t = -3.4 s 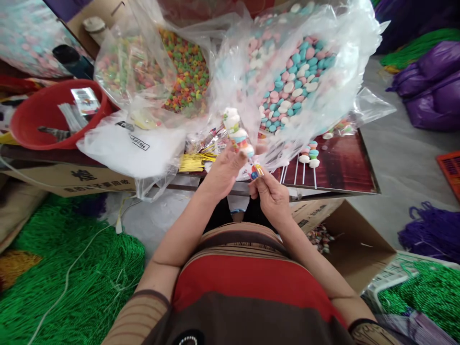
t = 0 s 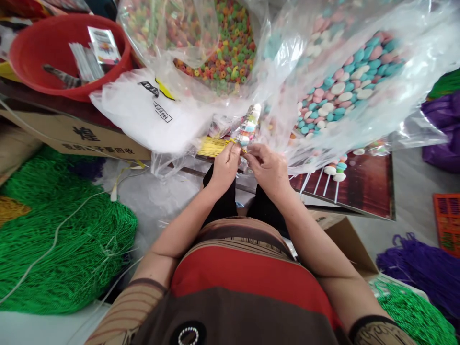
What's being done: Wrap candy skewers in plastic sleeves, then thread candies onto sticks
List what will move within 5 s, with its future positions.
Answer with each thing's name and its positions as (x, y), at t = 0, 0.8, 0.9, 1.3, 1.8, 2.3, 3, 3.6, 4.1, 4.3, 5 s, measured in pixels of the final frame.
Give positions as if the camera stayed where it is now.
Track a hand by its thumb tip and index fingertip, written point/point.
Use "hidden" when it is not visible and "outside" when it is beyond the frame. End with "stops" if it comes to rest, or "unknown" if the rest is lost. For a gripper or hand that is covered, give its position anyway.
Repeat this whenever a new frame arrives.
wrapped candy skewer: (249, 128) (273, 156) (276, 156) (259, 133) (258, 169) (260, 171) (351, 239) hidden hidden hidden hidden
blue, orange, green and white candy skewer: (341, 168) (341, 168) (341, 168) (341, 168) (341, 168) (341, 168) (341, 168) (342, 168) (373, 170) (391, 172) (332, 110)
gold twist tie: (243, 150) (269, 165) (272, 165) hidden hidden hidden hidden hidden hidden hidden hidden
right hand: (246, 154)/(243, 150) (256, 169)/(254, 163) (258, 171)/(252, 167) (251, 153)/(255, 161) (255, 148)/(258, 158) (265, 155)/(267, 161) (343, 225)/(341, 229) (334, 187)/(335, 187) unknown

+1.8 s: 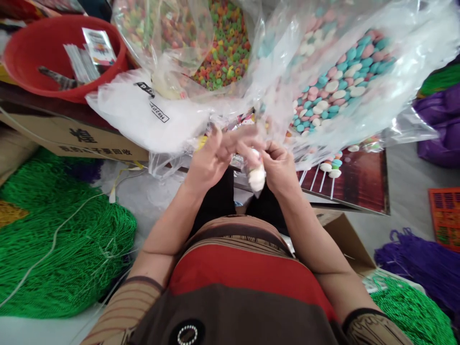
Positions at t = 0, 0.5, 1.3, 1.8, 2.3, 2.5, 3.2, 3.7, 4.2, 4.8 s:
wrapped candy skewer: (254, 167) (256, 169) (347, 234) hidden hidden hidden hidden hidden hidden hidden
blue, orange, green and white candy skewer: (336, 165) (336, 165) (336, 165) (338, 164) (368, 166) (385, 167) (325, 107) (309, 131) (320, 136) (321, 145)
printed clear plastic sleeve: hidden hidden hidden hidden hidden hidden (278, 147) (269, 169) (272, 165) (261, 157)
left hand: (219, 121)/(262, 142) (253, 136)/(255, 173) (272, 199)/(285, 202) (261, 190)/(269, 189) (243, 141)/(241, 141) (244, 136)/(240, 134) (270, 160)/(266, 162) (278, 163)/(270, 162) (276, 160)/(261, 169) (246, 141)/(241, 157)
right hand: (251, 146)/(255, 156) (261, 153)/(263, 159) (339, 220)/(337, 224) (331, 183)/(331, 184) unknown

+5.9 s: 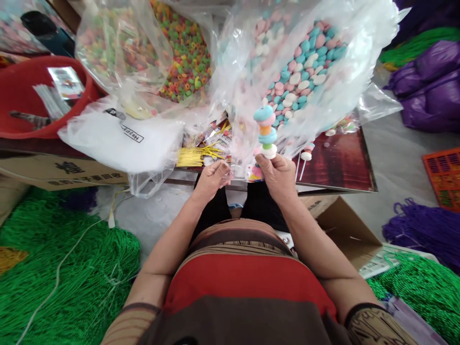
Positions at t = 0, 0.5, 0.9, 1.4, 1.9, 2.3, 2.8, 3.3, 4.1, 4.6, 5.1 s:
blue, orange, green and white candy skewer: (267, 133) (271, 168) (271, 173) (273, 169) (274, 174) (277, 169) (274, 172) (275, 176) (263, 153) (239, 175) (263, 161)
printed clear plastic sleeve: (241, 172) (230, 163) (232, 166) (232, 167) (232, 168) (234, 167) (233, 170) (233, 170) (238, 172) (233, 182) (252, 173)
left hand: (227, 162)/(226, 174) (207, 157)/(213, 165) (212, 159)/(217, 166) (213, 159)/(219, 166) (215, 158)/(219, 166) (214, 158)/(218, 169) (214, 159)/(219, 167) (219, 160)/(222, 170) (228, 164)/(227, 174) (246, 173)/(229, 178) (258, 165)/(240, 170)
right hand: (256, 153)/(261, 165) (290, 184)/(286, 191) (288, 186)/(285, 191) (291, 181)/(291, 181) (299, 178)/(296, 181) (304, 177)/(299, 178) (297, 180)/(294, 183) (299, 183)/(301, 189) (250, 173)/(248, 172) (247, 185)/(241, 183) (259, 183)/(252, 175)

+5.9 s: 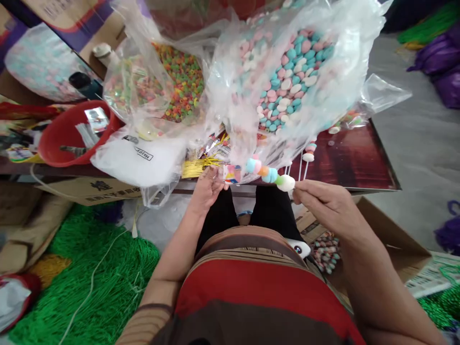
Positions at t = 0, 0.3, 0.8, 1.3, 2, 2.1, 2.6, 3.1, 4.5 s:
blue, orange, green and white candy skewer: (270, 174) (266, 179) (267, 180) (266, 175) (252, 175) (250, 171) (243, 175) stops
printed clear plastic sleeve: (229, 173) (227, 174) (232, 175) (224, 171) (209, 159) (208, 156) (214, 161) (217, 166) (205, 160)
left hand: (216, 164)/(218, 177) (216, 165)/(219, 174) (222, 162)/(228, 164) (196, 154)/(227, 155) (228, 160)/(235, 166) (230, 158)/(240, 161) (226, 171)/(235, 158) (223, 153)/(231, 161) (205, 139)/(220, 149)
right hand: (294, 190)/(291, 201) (295, 190)/(285, 187) (293, 186)/(289, 188) (288, 187)/(283, 187) (273, 189)/(270, 186) (270, 188)/(266, 186) (261, 190)/(257, 188) (262, 190)/(259, 199) (266, 189)/(261, 195)

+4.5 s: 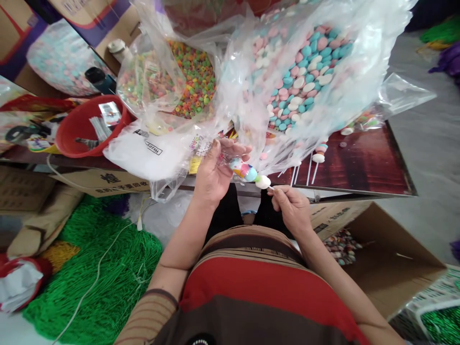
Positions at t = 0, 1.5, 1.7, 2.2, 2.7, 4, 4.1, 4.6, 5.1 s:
blue, orange, green and white candy skewer: (250, 173) (240, 169) (244, 170) (247, 166) (241, 164) (242, 167) (242, 166) (235, 161) (233, 162)
printed clear plastic sleeve: (216, 155) (220, 131) (216, 131) (218, 134) (221, 131) (253, 136) (248, 132) (212, 121) (204, 126)
left hand: (217, 133)/(232, 145) (239, 159)/(242, 153) (219, 147)/(229, 145) (219, 144)/(221, 142) (227, 145)/(236, 150) (228, 151)/(241, 161) (228, 148)/(240, 160) (216, 134)/(225, 136) (204, 136)/(219, 143)
right hand: (275, 187)/(269, 194) (262, 190)/(256, 196) (265, 189)/(261, 190) (271, 184)/(265, 192) (263, 189)/(259, 188) (251, 170)/(250, 175) (258, 168)/(255, 170) (254, 189)/(249, 188) (261, 186)/(259, 192)

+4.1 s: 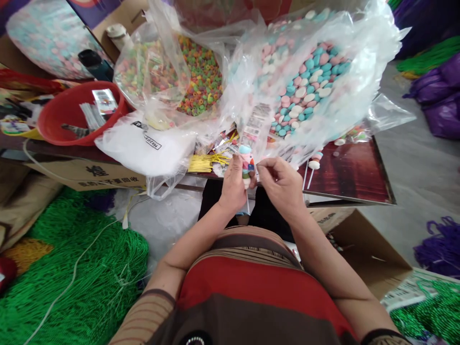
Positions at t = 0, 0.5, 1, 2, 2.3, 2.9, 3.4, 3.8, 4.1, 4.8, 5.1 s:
blue, orange, green and white candy skewer: (247, 167) (241, 161) (239, 162) (237, 166) (235, 169) (233, 171) (237, 162) (246, 148) (245, 152) (240, 155) (243, 152)
printed clear plastic sleeve: (255, 134) (224, 119) (216, 124) (214, 136) (214, 137) (217, 150) (233, 153) (244, 144) (243, 148) (238, 151) (242, 147)
left hand: (234, 148)/(245, 161) (227, 132)/(234, 136) (214, 133)/(228, 142) (227, 148)/(230, 155) (229, 143)/(234, 150) (223, 142)/(228, 145) (247, 160)/(247, 162) (254, 170)/(253, 179) (262, 179)/(252, 187) (256, 166)/(250, 177) (256, 170)/(260, 176)
right hand: (262, 169)/(259, 172) (256, 190)/(250, 189) (264, 188)/(261, 193) (259, 189)/(255, 194) (257, 191)/(255, 197) (259, 191)/(254, 199) (252, 190)/(251, 198) (259, 184)/(254, 190) (259, 186)/(254, 194) (253, 191)/(249, 199) (251, 192)/(251, 202)

